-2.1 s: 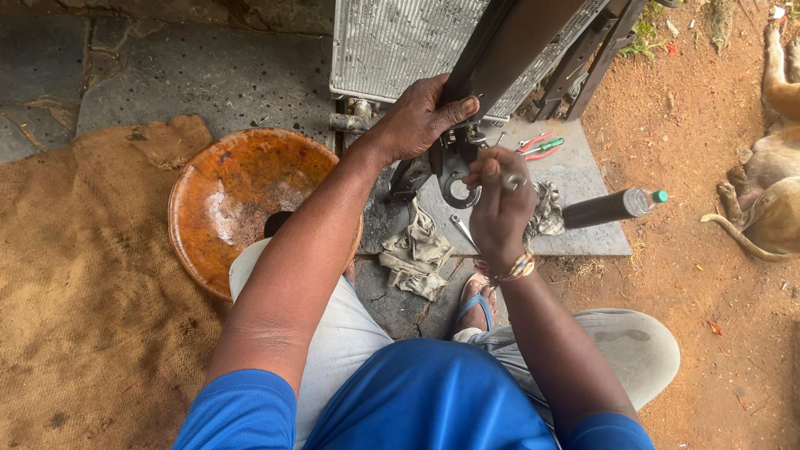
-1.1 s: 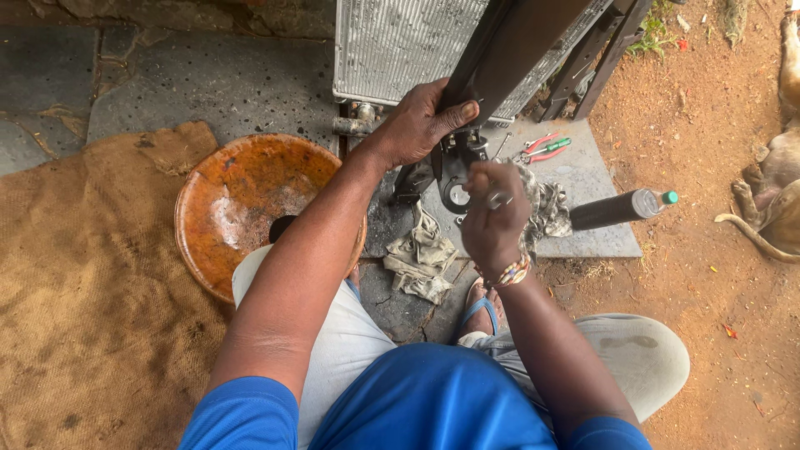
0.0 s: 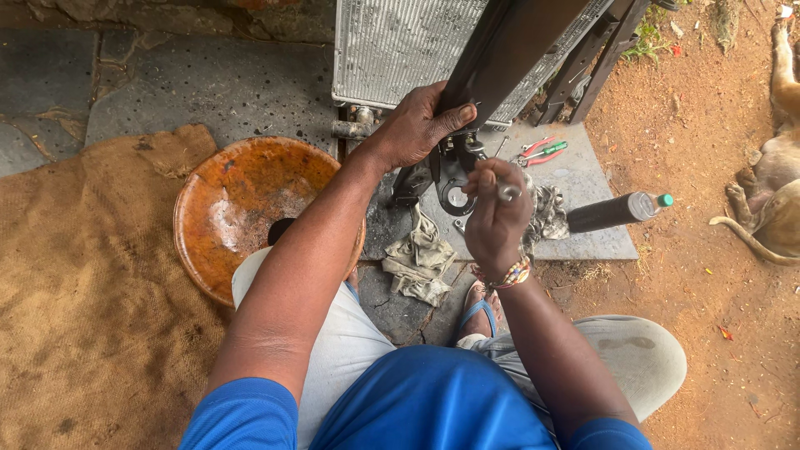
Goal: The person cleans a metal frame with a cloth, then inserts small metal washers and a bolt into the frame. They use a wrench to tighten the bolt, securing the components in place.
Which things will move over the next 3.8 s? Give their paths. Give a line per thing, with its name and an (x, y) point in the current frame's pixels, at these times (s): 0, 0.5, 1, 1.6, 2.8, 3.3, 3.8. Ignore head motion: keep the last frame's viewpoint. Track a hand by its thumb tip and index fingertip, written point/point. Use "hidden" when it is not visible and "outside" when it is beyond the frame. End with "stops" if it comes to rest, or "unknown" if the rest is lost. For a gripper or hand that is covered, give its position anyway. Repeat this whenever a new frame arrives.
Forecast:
silver combination wrench: (492, 171) (459, 176) (483, 174) (457, 175) (547, 172) (467, 179) (464, 176)
right hand: (485, 171)/(479, 168) (456, 202)/(446, 178) (471, 172)/(465, 168) (453, 203)/(444, 180) (556, 168)/(532, 162) (460, 199)/(453, 178) (458, 208)/(450, 174)

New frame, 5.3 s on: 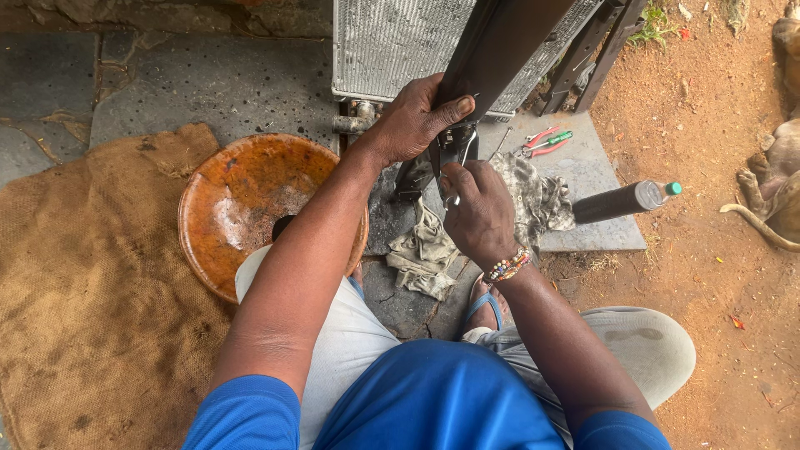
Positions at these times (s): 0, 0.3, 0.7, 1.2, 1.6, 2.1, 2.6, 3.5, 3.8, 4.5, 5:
silver combination wrench: (461, 166) (500, 155) (467, 172) (499, 152) (472, 173) (467, 167) (479, 174) (460, 165) (473, 169) (499, 162) (517, 130)
right hand: (454, 189)/(448, 169) (494, 159)/(486, 154) (459, 186)/(456, 167) (495, 154)/(484, 149) (462, 180)/(462, 168) (460, 178)/(457, 162) (469, 176)/(468, 168) (457, 200)/(447, 167) (461, 174)/(458, 165) (501, 166)/(498, 140) (535, 120)/(505, 127)

